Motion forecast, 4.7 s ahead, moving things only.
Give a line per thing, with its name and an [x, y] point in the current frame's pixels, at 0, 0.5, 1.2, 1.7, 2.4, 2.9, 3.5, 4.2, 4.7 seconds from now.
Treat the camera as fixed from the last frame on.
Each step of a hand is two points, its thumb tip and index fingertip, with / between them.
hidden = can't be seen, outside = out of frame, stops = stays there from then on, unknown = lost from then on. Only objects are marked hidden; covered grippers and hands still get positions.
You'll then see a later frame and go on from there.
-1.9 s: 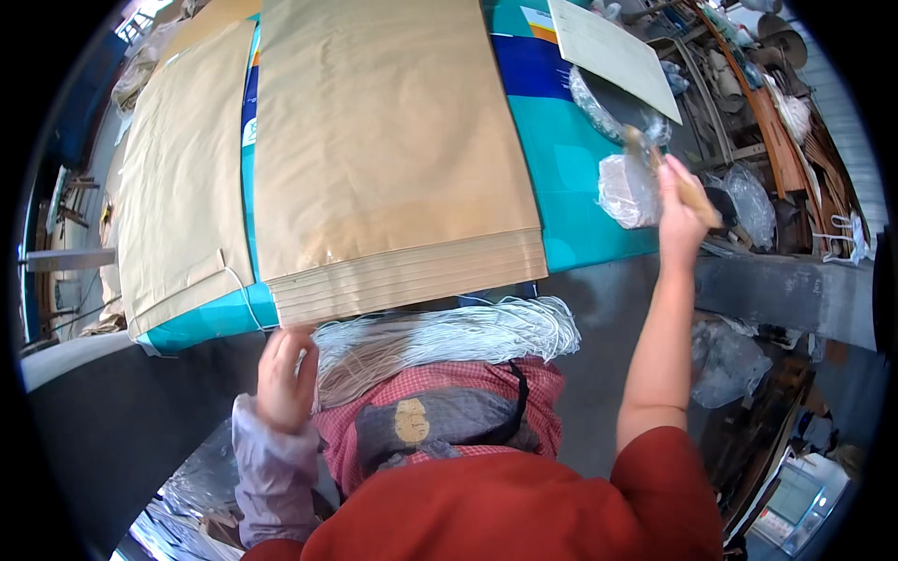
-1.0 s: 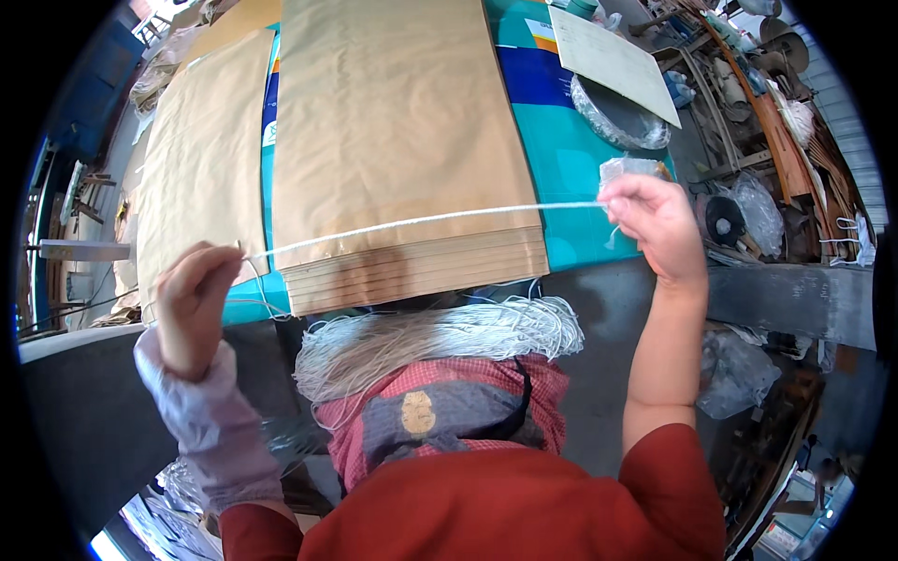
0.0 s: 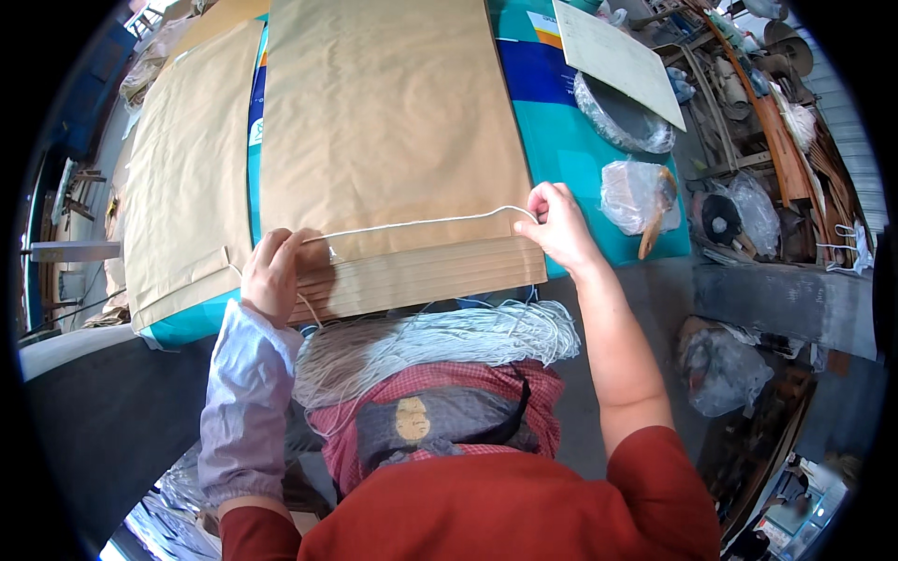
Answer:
wooden-handled glue brush: [657, 215] [657, 215] [657, 215] [657, 215] [657, 215] [657, 215] [657, 215] [657, 208] [690, 139]
brown paper bag: [387, 119] [387, 120] [370, 105] [375, 107] [388, 75] [360, 90] [175, 160] [189, 174] [189, 174]
white string: [414, 222] [416, 223] [331, 237] [538, 230] hidden hidden [266, 255] hidden hidden
left hand: [289, 258]/[303, 234] [293, 259]/[310, 240] [309, 264]/[308, 240] [377, 271]/[351, 212] [288, 241]/[273, 220] [275, 259]/[254, 219] [123, 294]/[113, 289] [338, 354]/[340, 348] [357, 371]/[355, 373]
right hand: [517, 229]/[533, 210] [521, 226]/[535, 220] [495, 212]/[498, 207] [392, 257]/[397, 201] [516, 203]/[532, 185] [528, 226]/[547, 225] [267, 240]/[267, 242] [649, 228]/[640, 202] [678, 130]/[681, 135]

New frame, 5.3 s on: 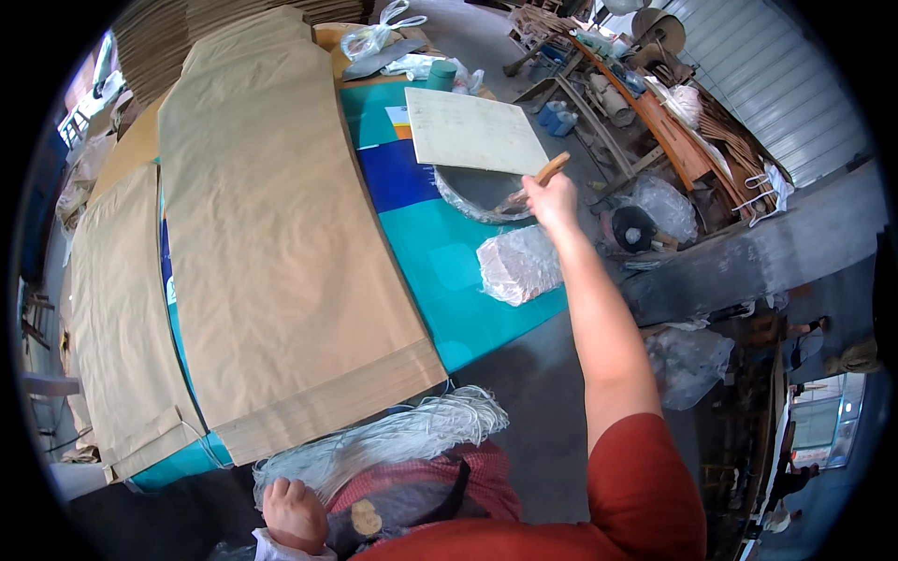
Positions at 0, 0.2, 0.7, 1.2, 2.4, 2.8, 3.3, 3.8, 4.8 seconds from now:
wooden-handled glue brush: [535, 182] [530, 190] [242, 390] [325, 342] [523, 277] stops
brown paper bag: [274, 231] [274, 231] [274, 231] [274, 231] [274, 231] [274, 231] [268, 261] [259, 250] [261, 233]
white string: hidden hidden [293, 444] [295, 440] [313, 413] [310, 353] [310, 357] [256, 450] hidden
left hand: [315, 504]/[310, 508] [308, 517]/[305, 522] [251, 450]/[243, 440] [255, 448]/[246, 437] [182, 469]/[180, 466] [217, 398]/[215, 394] [223, 406]/[225, 391] [231, 396]/[226, 389] [226, 391]/[210, 371]
right hand: [525, 176]/[533, 183] [520, 179]/[520, 189] [243, 400]/[233, 387] [315, 342]/[321, 346] [427, 379]/[419, 377] [409, 317]/[412, 312] [399, 331]/[417, 322] [369, 317]/[378, 315] [395, 315]/[395, 292]

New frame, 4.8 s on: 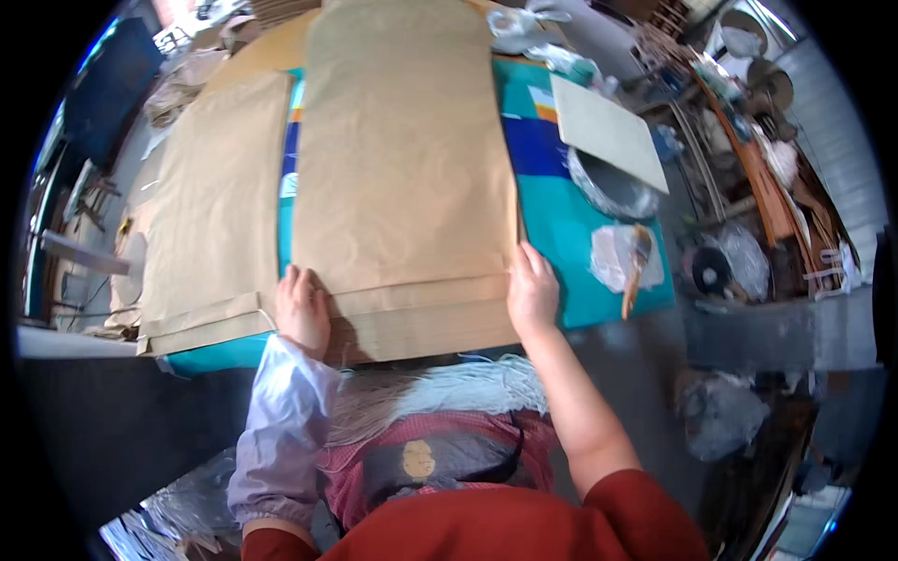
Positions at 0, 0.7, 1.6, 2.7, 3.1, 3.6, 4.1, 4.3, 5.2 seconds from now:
wooden-handled glue brush: [636, 269] [636, 269] [634, 266] [489, 245] [629, 228] [627, 257] stops
brown paper bag: [403, 154] [218, 190] [207, 215] stops
white string: hidden [322, 290] [264, 323] [264, 323] hidden hidden hidden hidden hidden
white string: hidden hidden hidden [387, 355] [401, 360] [401, 403] [423, 283] [425, 284] hidden
left hand: [312, 294]/[302, 270] [147, 320]/[150, 326] [375, 429]/[374, 422] [327, 348]/[327, 328] [322, 349]/[319, 346] [265, 393]/[264, 390] [313, 297]/[313, 289] [311, 297]/[312, 282] [342, 291]/[333, 266]
right hand: [510, 267]/[517, 245] [331, 277]/[329, 248] [642, 285]/[632, 263] [487, 245]/[497, 254] [630, 239]/[628, 225] [516, 387]/[505, 383] [517, 276]/[521, 271] [518, 283]/[531, 276] [468, 269]/[471, 239]

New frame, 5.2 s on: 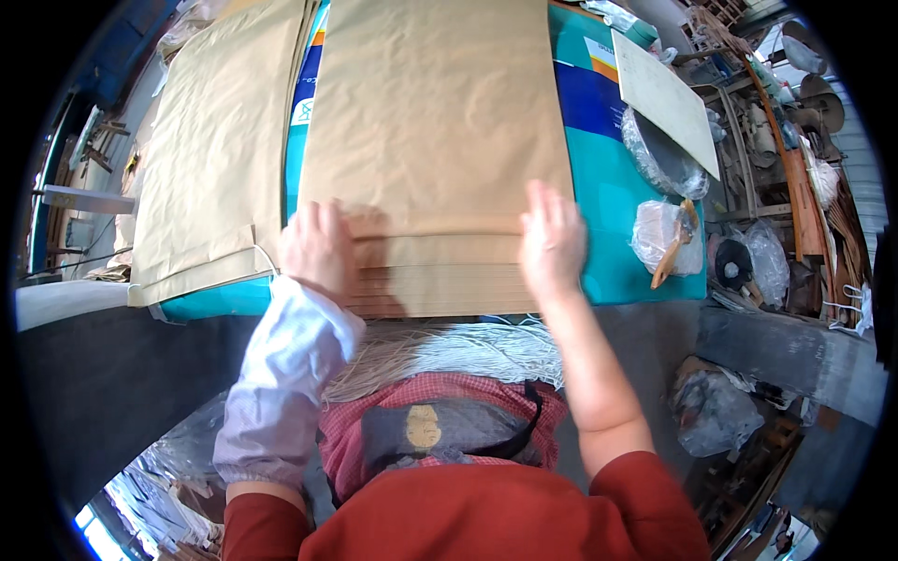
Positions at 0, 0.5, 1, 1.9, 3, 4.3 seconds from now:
wooden-handled glue brush: [676, 243] [676, 243] [676, 243] [676, 243] [710, 172] [526, 231]
brown paper bag: [435, 112] [437, 104] [410, 100] [218, 147] stops
white string: hidden hidden [535, 270] [287, 274] stops
left hand: [362, 234]/[354, 205] [325, 239]/[306, 206] [284, 249]/[285, 257] [275, 321]/[273, 311] [377, 371]/[378, 368] [333, 312]/[335, 295]
right hand: [506, 223]/[515, 191] [549, 231]/[578, 213] [550, 240]/[548, 211] [620, 262]/[613, 248] [703, 160]/[706, 171] [521, 224]/[526, 231]

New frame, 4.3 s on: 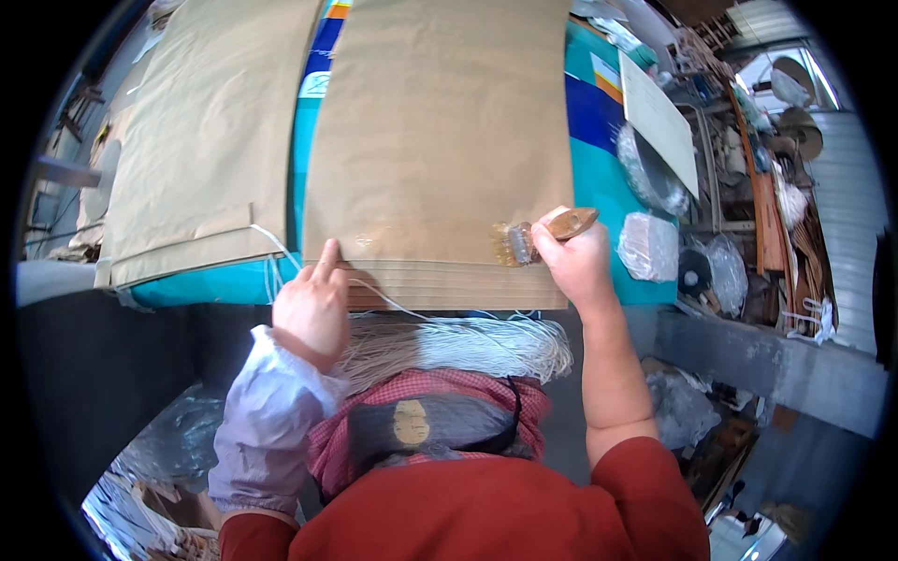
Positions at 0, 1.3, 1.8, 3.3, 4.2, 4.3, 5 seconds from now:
wooden-handled glue brush: [544, 234] [661, 261] stops
brown paper bag: [438, 126] [438, 126] [438, 126] [453, 97] [348, 86] [320, 89] [209, 125]
white string: [407, 310] [478, 235] [473, 236] hidden [490, 269] [466, 261] [277, 235]
left hand: [330, 303]/[333, 284] [308, 233]/[312, 220] [331, 228]/[334, 223] [318, 223]/[309, 187] [205, 256]/[215, 264] [184, 255]/[193, 263] [238, 312]/[237, 309]
right hand: [534, 227]/[537, 234] [577, 246]/[576, 247] [552, 257]/[571, 253] [543, 236]/[571, 218] [500, 228]/[496, 205] [475, 220]/[470, 197] [577, 274]/[568, 251]

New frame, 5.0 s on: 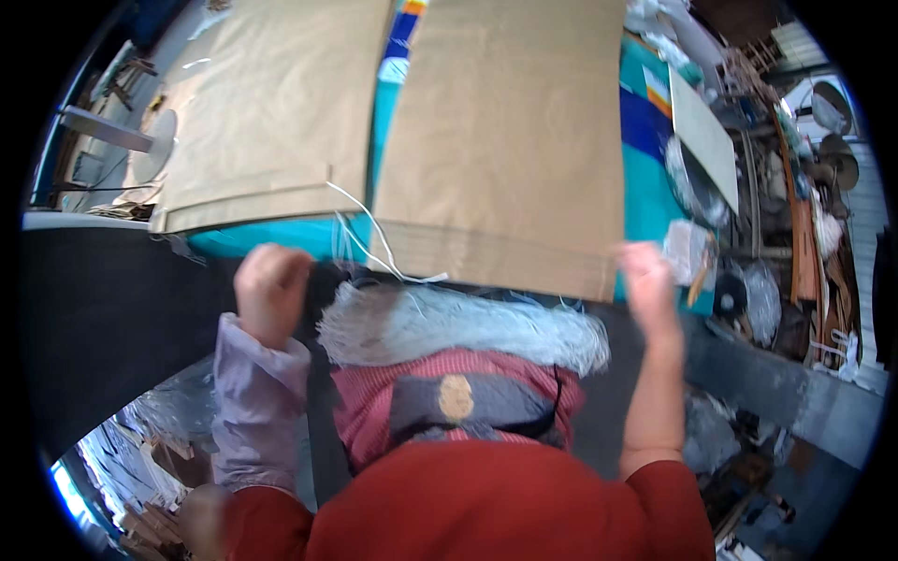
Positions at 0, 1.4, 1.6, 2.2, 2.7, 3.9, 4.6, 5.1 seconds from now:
wooden-handled glue brush: [700, 273] [610, 224] [610, 208] [611, 227] [728, 243] [706, 267] stops
white string: hidden [464, 286] [463, 285] [463, 286] [465, 289] [528, 213] hidden hidden
left hand: [304, 260]/[304, 257] [408, 263]/[411, 239] [403, 257]/[406, 236] [402, 254]/[405, 239] [402, 257]/[405, 246] [406, 193]/[419, 181] [422, 191]/[413, 184] [433, 211]/[403, 162]
right hand: [629, 271]/[621, 249] [606, 207]/[611, 221] [613, 195]/[616, 217] [597, 216]/[601, 221] [720, 246]/[722, 234] [606, 250]/[623, 251] [585, 225]/[595, 227] [575, 236]/[617, 213]

